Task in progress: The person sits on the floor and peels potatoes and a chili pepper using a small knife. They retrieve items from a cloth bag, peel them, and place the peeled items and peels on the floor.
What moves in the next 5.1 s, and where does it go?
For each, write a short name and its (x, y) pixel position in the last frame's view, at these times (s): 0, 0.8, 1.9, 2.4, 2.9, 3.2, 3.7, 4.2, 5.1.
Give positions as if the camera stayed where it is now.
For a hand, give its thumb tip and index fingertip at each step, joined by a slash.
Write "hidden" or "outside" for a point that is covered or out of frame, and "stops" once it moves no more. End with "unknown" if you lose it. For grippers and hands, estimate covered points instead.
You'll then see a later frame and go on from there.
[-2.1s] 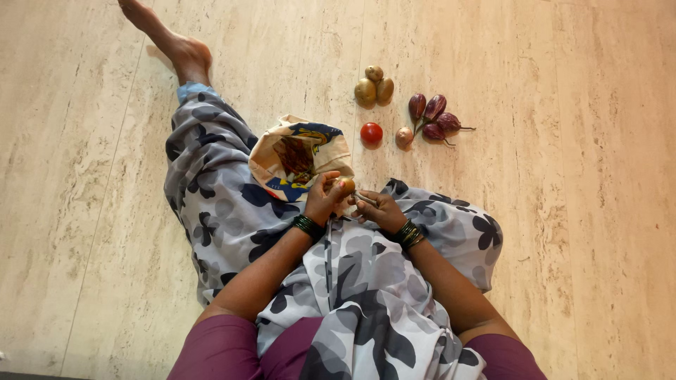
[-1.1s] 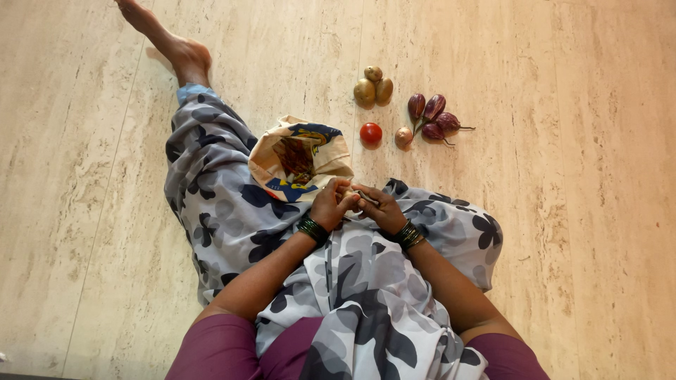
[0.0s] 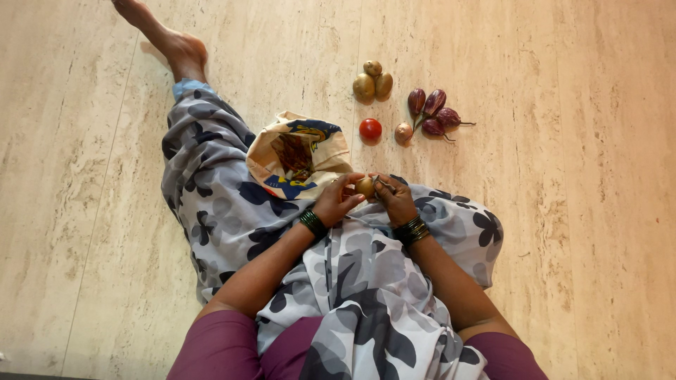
small brown potato: (365, 187) (365, 121) (358, 75) stops
cream printed cloth bag: (298, 156) (298, 156) (298, 156) (307, 157) (323, 173) (326, 169) (320, 174) (326, 176) (335, 176)
small gray rag: (384, 185) (452, 193) (430, 193) (350, 203) (367, 205) (361, 214) (360, 218) (363, 215) (358, 210)
left hand: (361, 198)/(361, 178) (373, 118)/(368, 113) (297, 89)/(297, 84) (281, 161)/(268, 131) (291, 171)/(279, 150) (329, 185)/(331, 173) (327, 181)/(320, 166) (332, 183)/(328, 171) (344, 221)/(339, 183)
right hand: (378, 183)/(370, 175) (462, 180)/(452, 174) (432, 180)/(420, 180) (349, 203)/(346, 168) (364, 203)/(358, 188) (360, 213)/(354, 202) (354, 222)/(351, 206) (356, 221)/(354, 203) (352, 219)/(341, 195)

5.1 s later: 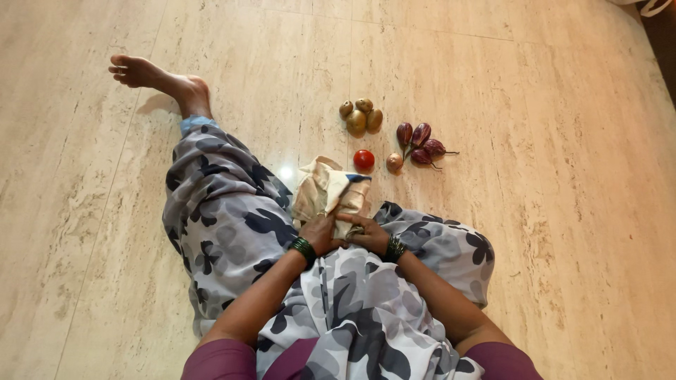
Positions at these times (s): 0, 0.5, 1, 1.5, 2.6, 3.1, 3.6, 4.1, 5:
cream printed cloth bag: (332, 197) (308, 190) (247, 216) (233, 207) (232, 205) (254, 169) (307, 157) (310, 168) (301, 167)
small gray rag: (355, 230) (432, 234) (437, 234) (527, 223) hidden (532, 290) (516, 282) (379, 209) hidden
left hand: (341, 241)/(336, 204) (310, 201)/(308, 190) (224, 205)/(229, 197) (222, 203)/(220, 190) (216, 201)/(218, 189) (258, 144)/(261, 142) (299, 152)/(297, 144) (310, 161)/(298, 150) (269, 174)/(273, 172)
right hand: (349, 239)/(338, 215) (425, 234)/(421, 219) (432, 235)/(428, 221) (526, 233)/(528, 221) (563, 292)/(560, 285) (520, 289)/(520, 287) (501, 281)/(499, 277) (373, 210)/(372, 202) (345, 241)/(355, 247)

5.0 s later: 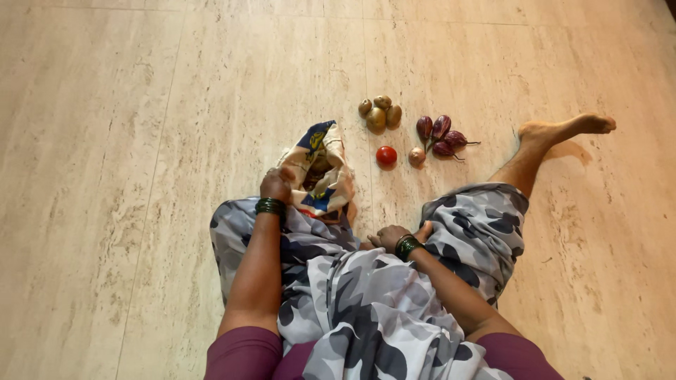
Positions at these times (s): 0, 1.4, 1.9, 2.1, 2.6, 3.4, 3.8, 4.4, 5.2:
small gray rag: hidden hidden hidden hidden hidden (386, 215) (378, 213) (365, 209) (390, 197)
large yellowish potato: hidden hidden hidden hidden hidden (332, 199) (353, 240) (350, 227) (346, 218)
left hand: (289, 182)/(292, 180) (323, 190)/(324, 185) (332, 187)/(330, 189) (336, 189)/(328, 189) (312, 170)/(304, 168) (323, 190)/(334, 194) (355, 219)/(362, 223) (351, 208)/(360, 207) (339, 200)/(348, 208)
right hand: (369, 241)/(380, 246) (362, 210)/(361, 173) (374, 206)/(386, 175) (381, 215)/(388, 186) (382, 221)/(386, 194) (376, 212)/(374, 212) (359, 210)/(345, 204) (369, 207)/(361, 202) (388, 197)/(388, 186)

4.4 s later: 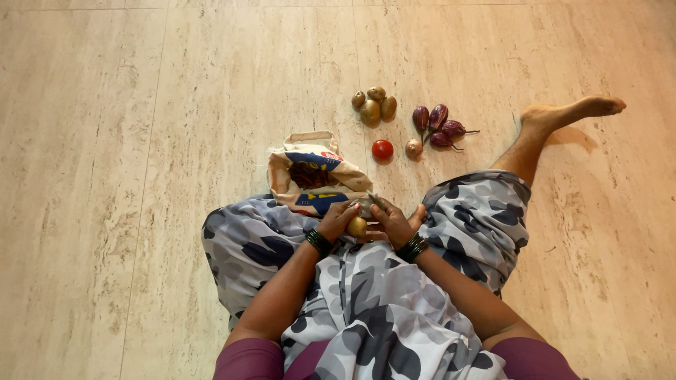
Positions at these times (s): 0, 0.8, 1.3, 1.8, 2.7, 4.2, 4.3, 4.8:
small gray rag: (372, 207) (398, 193) (475, 155) (387, 195) (372, 220) (382, 216) (381, 215) (374, 220)
large yellowish potato: (357, 226) (352, 216) (314, 193) (342, 196) (357, 221) (361, 213) (365, 210) (362, 219)
left hand: (358, 206)/(366, 204) (345, 197)/(354, 205) (296, 184)/(319, 178) (331, 192)/(343, 184) (360, 216)/(361, 213) (363, 217)/(362, 200) (358, 207)/(361, 196) (358, 211)/(363, 211)
right hand: (376, 205)/(367, 199) (396, 193)/(395, 181) (484, 160)/(470, 140) (383, 196)/(380, 178) (369, 223)/(363, 204) (375, 217)/(369, 202) (376, 220)/(373, 200) (372, 222)/(367, 202)

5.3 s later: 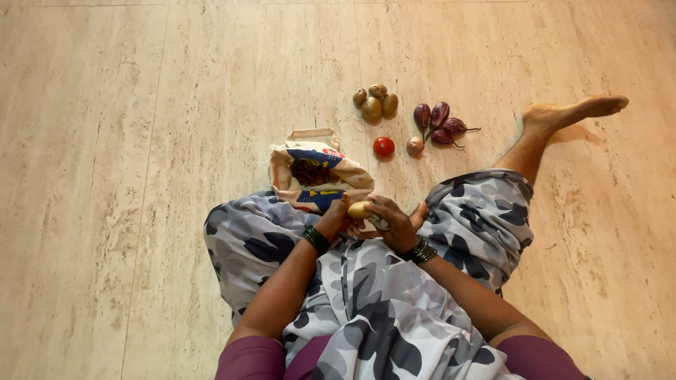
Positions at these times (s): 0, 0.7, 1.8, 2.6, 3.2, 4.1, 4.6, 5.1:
large yellowish potato: (359, 210) (360, 213) (362, 213) (362, 214) (364, 214) (349, 199) (357, 217) (362, 223)
left hand: (345, 195)/(364, 208) (361, 212)/(359, 207) (360, 211)/(364, 207) (360, 210)/(364, 206) (358, 206)/(363, 209) (347, 200)/(349, 188) (343, 197)/(362, 212) (360, 209)/(362, 210)
right hand: (372, 220)/(369, 203) (371, 216)/(366, 201) (376, 211)/(366, 205) (371, 219)/(367, 202) (374, 218)/(369, 204) (383, 213)/(379, 202) (363, 232)/(360, 216) (370, 219)/(362, 209)

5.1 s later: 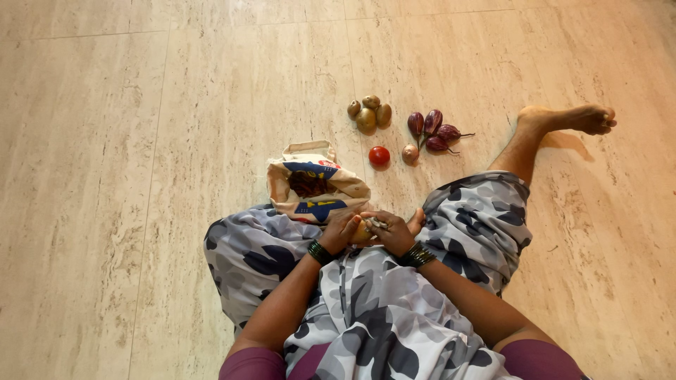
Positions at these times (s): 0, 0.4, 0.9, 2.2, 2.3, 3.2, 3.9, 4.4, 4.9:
small gray rag: (376, 225) (377, 229) (375, 225) (386, 222) (386, 223) (384, 227) (388, 227) stops
left hand: (358, 216)/(361, 217) (342, 204)/(365, 226) (356, 212)/(361, 219) (361, 216)/(366, 210) (351, 206)/(364, 212) (368, 237)/(365, 223) (366, 230)/(368, 227) (358, 215)/(366, 226) (369, 234)/(370, 222)
right hand: (368, 225)/(360, 216) (370, 226)/(365, 212) (370, 226)/(364, 213) (378, 223)/(373, 210) (376, 223)/(374, 210) (374, 226)/(368, 221) stops

